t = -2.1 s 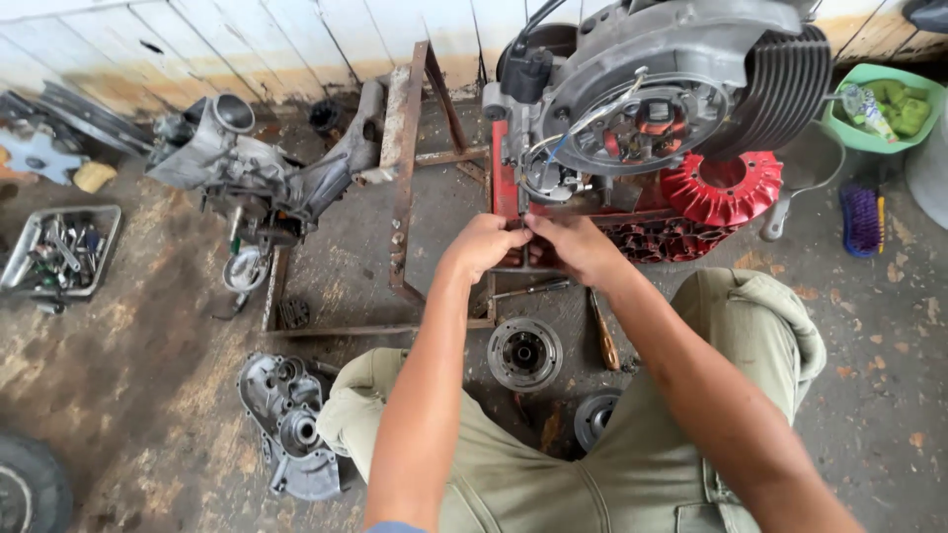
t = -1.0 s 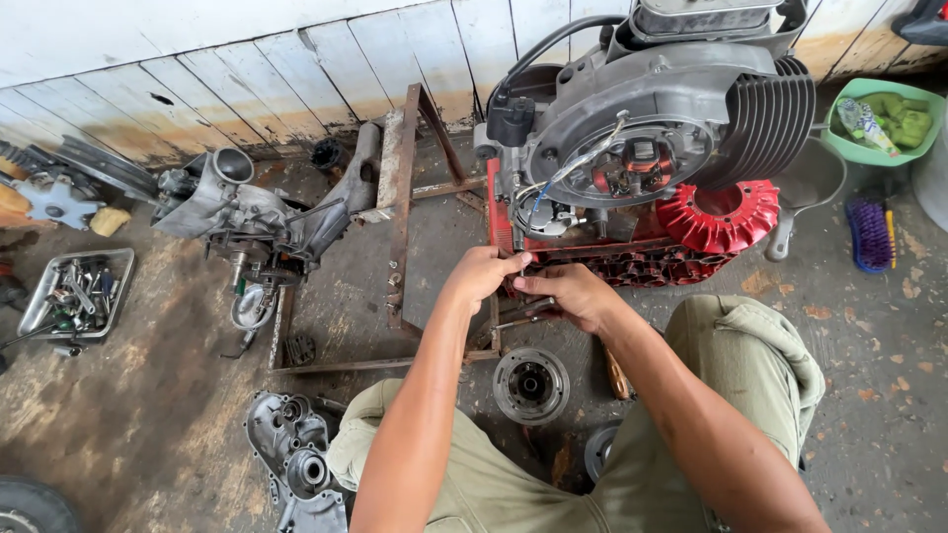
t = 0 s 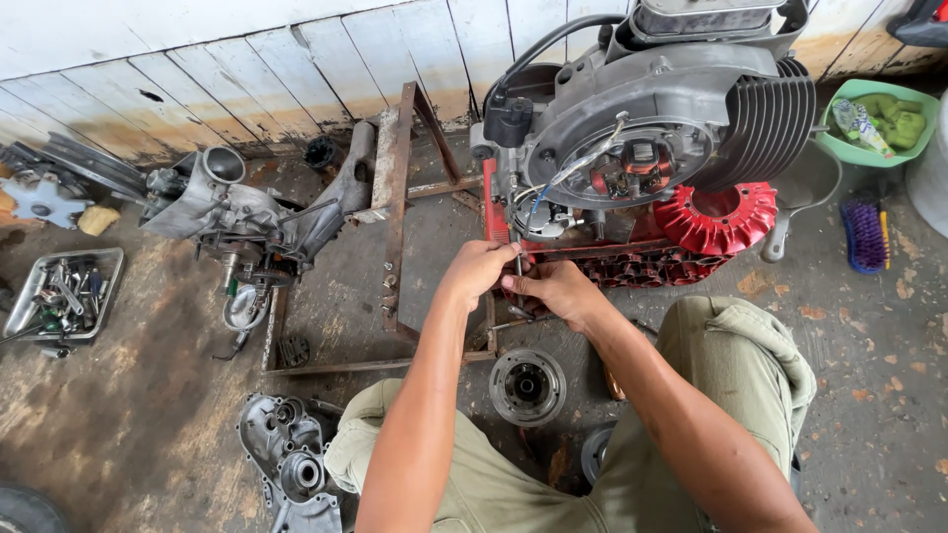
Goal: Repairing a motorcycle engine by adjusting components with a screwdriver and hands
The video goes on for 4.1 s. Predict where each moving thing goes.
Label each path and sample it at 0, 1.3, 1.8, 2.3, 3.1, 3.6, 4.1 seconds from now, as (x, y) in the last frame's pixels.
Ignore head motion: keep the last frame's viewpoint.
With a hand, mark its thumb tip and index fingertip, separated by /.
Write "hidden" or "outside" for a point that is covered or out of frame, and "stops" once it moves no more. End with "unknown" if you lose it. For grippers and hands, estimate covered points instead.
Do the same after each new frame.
left hand: (525, 247)/(521, 254) (524, 235)/(524, 252) (523, 240)/(524, 254) (527, 241)/(520, 251) (521, 241)/(523, 253) (527, 240)/(523, 239) (528, 249)/(507, 238)

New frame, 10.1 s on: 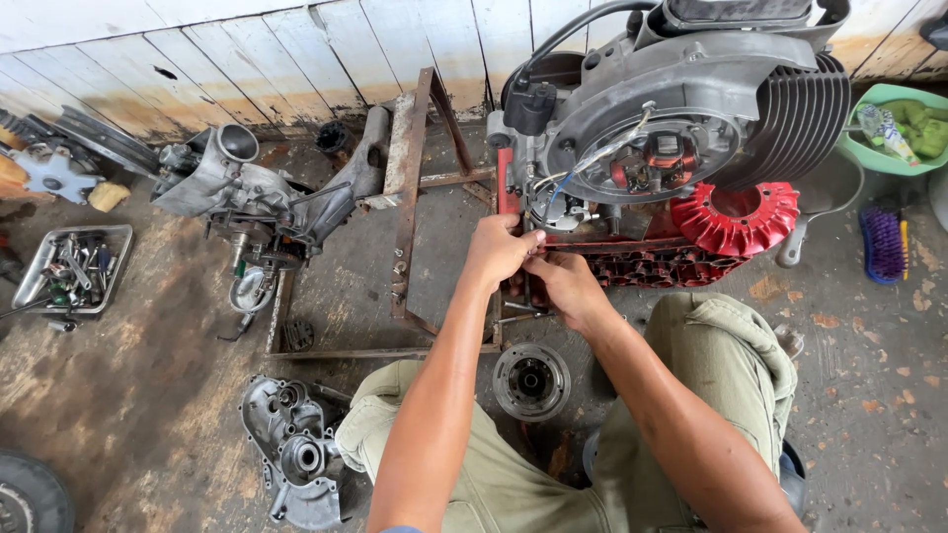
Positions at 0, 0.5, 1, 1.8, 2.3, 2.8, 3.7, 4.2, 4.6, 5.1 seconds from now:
metal socket wrench: (526, 278) (530, 262) (521, 272) (572, 257) (575, 268) (574, 264) (574, 271) stops
left hand: (547, 240)/(531, 228) (539, 237)/(528, 232) (539, 233)/(535, 237) (578, 243)/(575, 248) (578, 240)/(570, 247) (581, 238)/(569, 248) (580, 241)/(571, 252) (585, 249)/(568, 257) (579, 242)/(566, 255) (593, 247)/(569, 250)
right hand: (517, 257)/(521, 265) (528, 258)/(515, 279) (510, 283)/(504, 300) (564, 273)/(558, 280) (565, 268)/(571, 270) (565, 272)/(570, 273) (564, 266)/(571, 262) (575, 260)/(573, 262) (569, 264)/(571, 262) (570, 267)/(571, 263)

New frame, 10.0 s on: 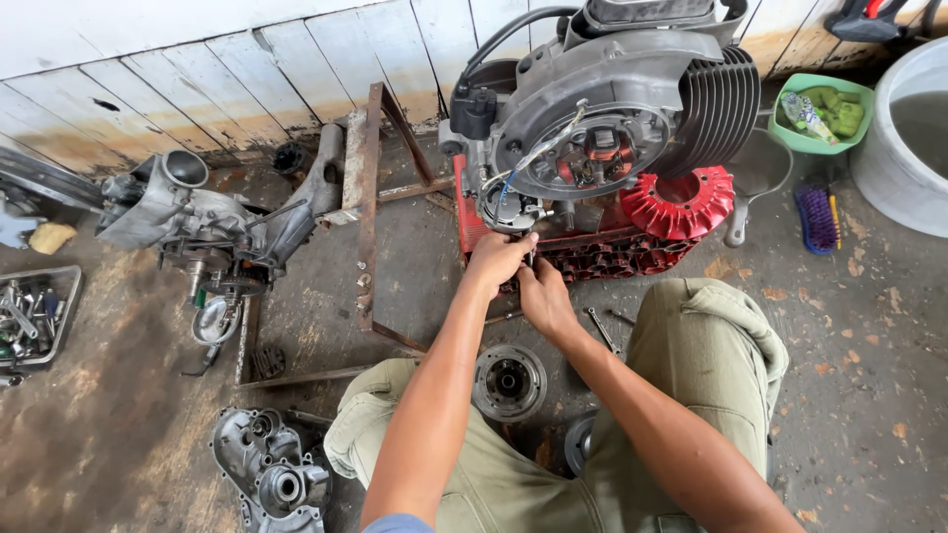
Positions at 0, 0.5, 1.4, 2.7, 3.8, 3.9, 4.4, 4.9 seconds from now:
left hand: (534, 239)/(526, 254) (537, 240)/(531, 257) (540, 242)/(529, 257) (544, 242)/(535, 261) (548, 261)/(535, 273) (547, 261)/(535, 273) (542, 260)/(528, 268) (548, 243)/(529, 249)
right hand: (524, 265)/(520, 270) (519, 272)/(511, 276) (529, 275)/(529, 262) (545, 281)/(534, 267) stops

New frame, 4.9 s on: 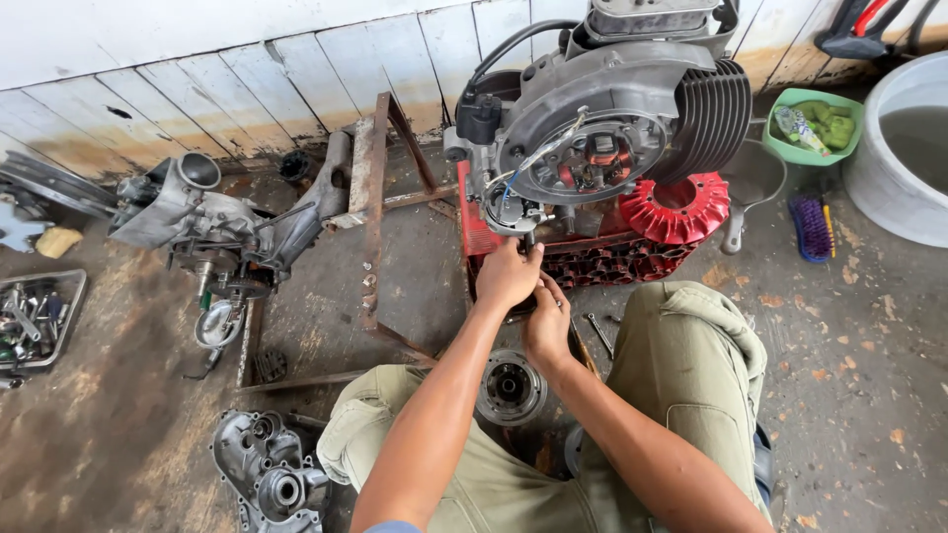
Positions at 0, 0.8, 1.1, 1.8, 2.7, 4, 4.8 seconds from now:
metal socket wrench: (533, 262) (513, 277) (504, 269) (491, 262) (487, 260) (485, 246) (483, 291)
left hand: (542, 250)/(524, 256) (520, 265)/(505, 273) (503, 253)/(495, 265) (489, 251)/(492, 262) (484, 252)/(484, 265) (489, 244)/(494, 253) (464, 270)/(457, 278)
right hand: (538, 285)/(528, 271) (522, 302)/(508, 289) (513, 287)/(504, 271) (477, 297)/(499, 260) (466, 291)/(489, 258) (469, 299)/(479, 269) (494, 315)/(489, 280)

